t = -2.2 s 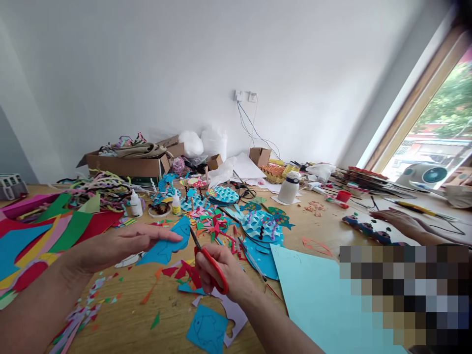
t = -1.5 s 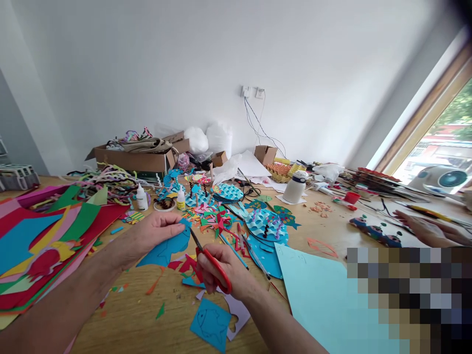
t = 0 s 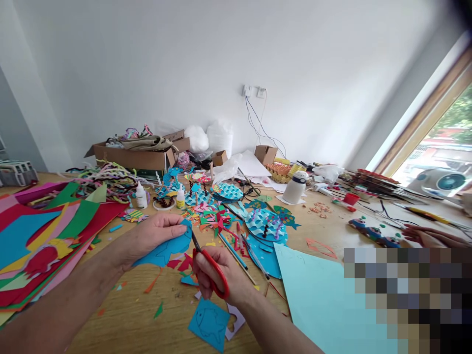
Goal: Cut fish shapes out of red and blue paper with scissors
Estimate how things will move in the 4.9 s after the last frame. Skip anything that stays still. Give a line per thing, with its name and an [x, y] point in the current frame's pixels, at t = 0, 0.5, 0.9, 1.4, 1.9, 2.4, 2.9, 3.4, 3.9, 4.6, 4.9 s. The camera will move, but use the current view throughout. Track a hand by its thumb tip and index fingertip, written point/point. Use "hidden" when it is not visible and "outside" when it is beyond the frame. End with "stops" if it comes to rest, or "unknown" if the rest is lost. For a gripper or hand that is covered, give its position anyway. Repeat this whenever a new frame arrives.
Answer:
red-handled scissors: [208, 264] [208, 263] [208, 263] [207, 264] [209, 263] [217, 255] [214, 257] [209, 261] stops
blue paper piece with fish outline: [168, 248] [170, 248] [169, 248] [167, 250] [170, 246] [187, 225] [183, 217] [174, 220] stops
left hand: [193, 227]/[187, 236] [192, 226]/[189, 233] [191, 226]/[188, 232] [189, 231]/[187, 237] [182, 221]/[185, 224] [204, 232]/[203, 247] [195, 223]/[190, 233] [195, 222]/[186, 241] [194, 222]/[192, 227] [196, 225]/[194, 232] [198, 225]/[195, 231]
right hand: [195, 254]/[198, 276] [196, 253]/[198, 274] [195, 252]/[200, 275] [195, 255]/[201, 276] [198, 251]/[203, 273] [207, 238]/[205, 259] [203, 241]/[200, 264] [196, 246]/[194, 268] [195, 248]/[198, 270] stops

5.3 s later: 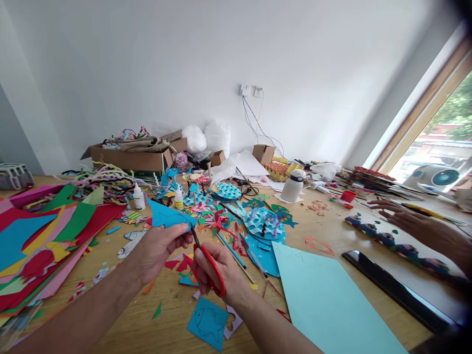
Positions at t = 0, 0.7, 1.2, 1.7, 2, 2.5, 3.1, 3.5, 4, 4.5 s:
left hand: [191, 225]/[191, 233] [188, 226]/[189, 233] [190, 228]/[190, 236] [190, 225]/[189, 234] [190, 225]/[189, 234] [190, 227]/[188, 234] [192, 230]/[188, 236] [188, 231]/[184, 236] stops
right hand: [192, 248]/[200, 272] [187, 253]/[200, 273] [189, 250]/[199, 271] [188, 251]/[201, 271] [190, 249]/[198, 270] [190, 250]/[201, 271] [187, 253]/[199, 271] stops

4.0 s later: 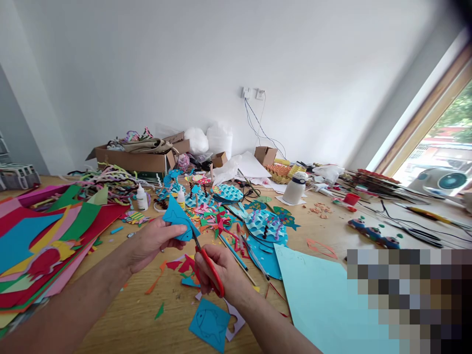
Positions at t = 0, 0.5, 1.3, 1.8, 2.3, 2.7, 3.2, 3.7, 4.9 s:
blue paper piece with fish outline: [178, 218] [178, 219] [178, 218] [180, 218] [185, 225] [186, 226] [188, 226] [187, 225] [181, 223]
left hand: [191, 228]/[185, 235] [191, 227]/[185, 234] [191, 228]/[185, 235] [191, 222]/[181, 233] [195, 226]/[182, 241] [198, 227]/[185, 243] [199, 227]/[188, 245] [197, 227]/[185, 244] [194, 230]/[176, 240]
right hand: [190, 255]/[201, 271] [190, 255]/[203, 272] [191, 254]/[204, 272] [193, 252]/[199, 272] [200, 249]/[195, 270] [201, 249]/[194, 269] [201, 248]/[195, 269] [201, 248]/[197, 269] [196, 252]/[201, 274]

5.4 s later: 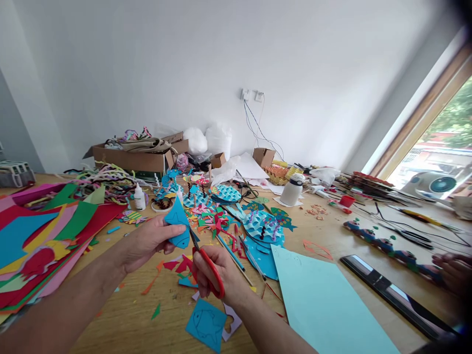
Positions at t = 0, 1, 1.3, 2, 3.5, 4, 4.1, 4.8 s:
right hand: [194, 251]/[200, 274] [190, 254]/[199, 273] [190, 255]/[199, 272] [186, 259]/[201, 274] stops

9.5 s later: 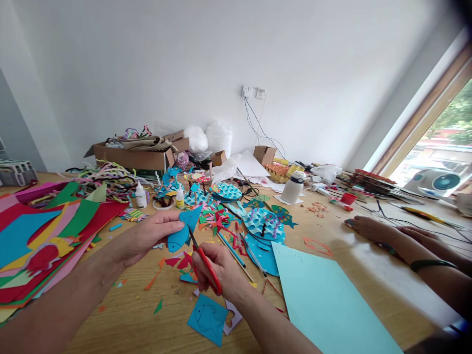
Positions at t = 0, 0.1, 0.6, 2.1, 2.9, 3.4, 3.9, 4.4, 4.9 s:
red-handled scissors: [204, 259] [204, 259] [204, 259] [213, 266] stops
blue paper piece with fish outline: [185, 226] [185, 226] [184, 227] [196, 229] [196, 230] [197, 233] [197, 232] [198, 237] [199, 241]
left hand: [189, 226]/[183, 235] [188, 225]/[183, 234] [188, 225]/[184, 233] [197, 224]/[190, 233] [196, 225]/[195, 229] [198, 224]/[189, 237] [198, 224]/[190, 236] [199, 226]/[192, 238] [200, 229]/[193, 241]
right hand: [186, 253]/[199, 270] [187, 253]/[199, 270] [187, 255]/[201, 271] [199, 249]/[198, 269] [193, 248]/[201, 268] stops

